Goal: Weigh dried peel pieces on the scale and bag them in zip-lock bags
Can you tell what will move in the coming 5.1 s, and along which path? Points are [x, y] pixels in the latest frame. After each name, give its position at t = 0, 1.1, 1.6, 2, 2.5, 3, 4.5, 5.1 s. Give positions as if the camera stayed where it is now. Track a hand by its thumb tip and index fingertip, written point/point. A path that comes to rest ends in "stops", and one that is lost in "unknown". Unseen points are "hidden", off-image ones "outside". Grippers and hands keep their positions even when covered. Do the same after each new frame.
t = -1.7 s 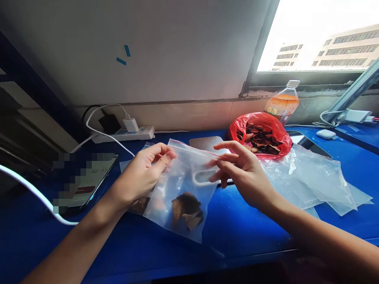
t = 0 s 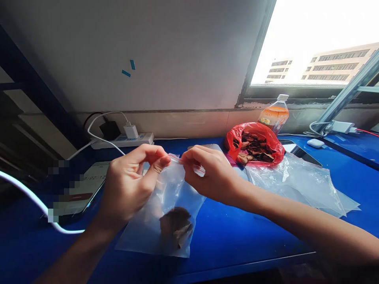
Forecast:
clear zip-lock bag: [166, 207] [130, 186] [132, 196] [131, 201] [133, 202] stops
bunch of dried peel pieces: [176, 227] [125, 200] [119, 212] [117, 216] [118, 218] [115, 220] hidden hidden
pale curled dried peel piece: hidden hidden hidden hidden [259, 138] [207, 157] [210, 158] [210, 158]
long brown dried peel piece: hidden hidden hidden hidden hidden hidden [274, 134] [208, 149]
left hand: [171, 157]/[168, 158] [160, 135]/[149, 123] [170, 169]/[170, 151] [170, 172]/[170, 155] [173, 172]/[173, 158] [168, 175]/[168, 161] [169, 177]/[172, 167] [169, 178]/[172, 168]
right hand: [190, 167]/[185, 169] [251, 137]/[247, 138] [247, 137]/[249, 138] unknown

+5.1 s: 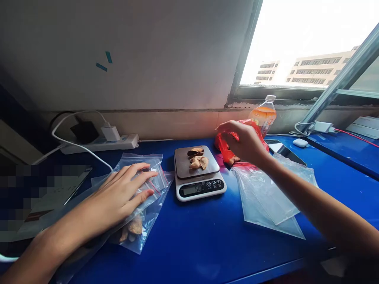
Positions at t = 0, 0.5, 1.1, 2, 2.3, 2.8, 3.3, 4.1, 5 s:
clear zip-lock bag: [105, 222] [111, 222] [104, 225] [106, 221] [103, 220] [102, 222] [99, 221] [97, 229] [121, 201]
small dark dried peel piece: hidden hidden hidden hidden hidden hidden hidden [252, 135] [212, 191]
left hand: [152, 188]/[157, 175] [151, 187]/[155, 173] [151, 189]/[157, 176] [150, 190]/[155, 175] [149, 190]/[155, 174] [147, 194]/[154, 176] [146, 193]/[153, 175] [149, 191]/[157, 176] [196, 191]/[211, 191]
right hand: [224, 137]/[217, 136] [248, 147]/[242, 147] [243, 150]/[238, 152] [251, 149]/[244, 149] [244, 153]/[246, 156] [247, 149]/[246, 148] [248, 145]/[239, 141] [257, 138]/[253, 140] [217, 195]/[223, 210]

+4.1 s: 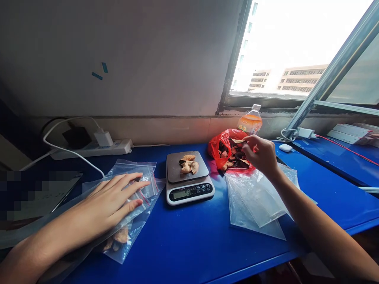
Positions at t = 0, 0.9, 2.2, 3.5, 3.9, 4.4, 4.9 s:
clear zip-lock bag: [86, 234] [112, 192] stops
small dark dried peel piece: [239, 143] [197, 196] [192, 210] [221, 199] hidden hidden hidden
left hand: [140, 196]/[149, 182] [183, 196]/[197, 195] [177, 204]/[193, 206] [217, 194]/[220, 200] [231, 163]/[228, 158] [228, 157]/[225, 153] [236, 154]/[234, 148]
right hand: [243, 146]/[241, 147] [202, 199]/[208, 213] [236, 144]/[234, 145] unknown

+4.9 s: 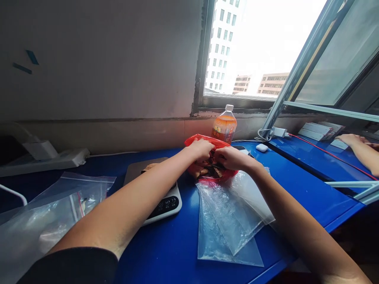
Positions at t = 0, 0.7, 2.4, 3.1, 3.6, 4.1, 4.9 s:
clear zip-lock bag: [33, 233] [33, 233] [33, 233] [33, 233] [33, 233] outside [11, 228]
small reddish dried peel piece: hidden hidden hidden [131, 177] [137, 186] stops
left hand: [212, 158]/[211, 152] [208, 159]/[207, 154] [212, 151]/[208, 148] [121, 179]/[126, 178] [114, 197]/[124, 177] outside/[43, 235] [82, 186]/[88, 178]
right hand: [222, 161]/[218, 164] [225, 160]/[221, 162] [221, 162]/[218, 164] [237, 136]/[231, 130] [232, 142]/[223, 143] [218, 186]/[213, 181] [213, 196]/[205, 190]

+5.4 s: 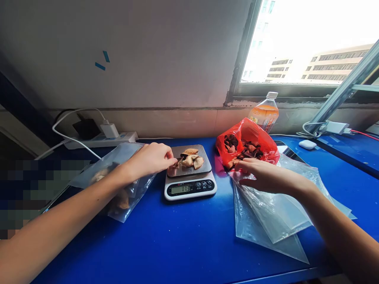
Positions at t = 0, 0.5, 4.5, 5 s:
red plastic bag of dried peel: [247, 147] [247, 147] [244, 155] [244, 155]
left hand: [174, 160]/[169, 166] [227, 158]/[222, 162] [201, 168]/[210, 178] [205, 171]/[206, 176]
right hand: [240, 181]/[234, 177] [255, 155]/[252, 153] unknown

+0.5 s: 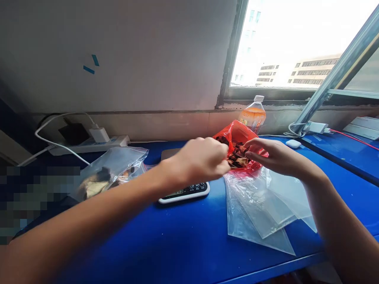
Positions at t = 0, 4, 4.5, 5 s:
red plastic bag of dried peel: [240, 150] [234, 156] [235, 156] [238, 156]
left hand: [219, 160]/[214, 163] [193, 170]/[203, 179] [197, 173]/[198, 177] [169, 170]/[193, 174]

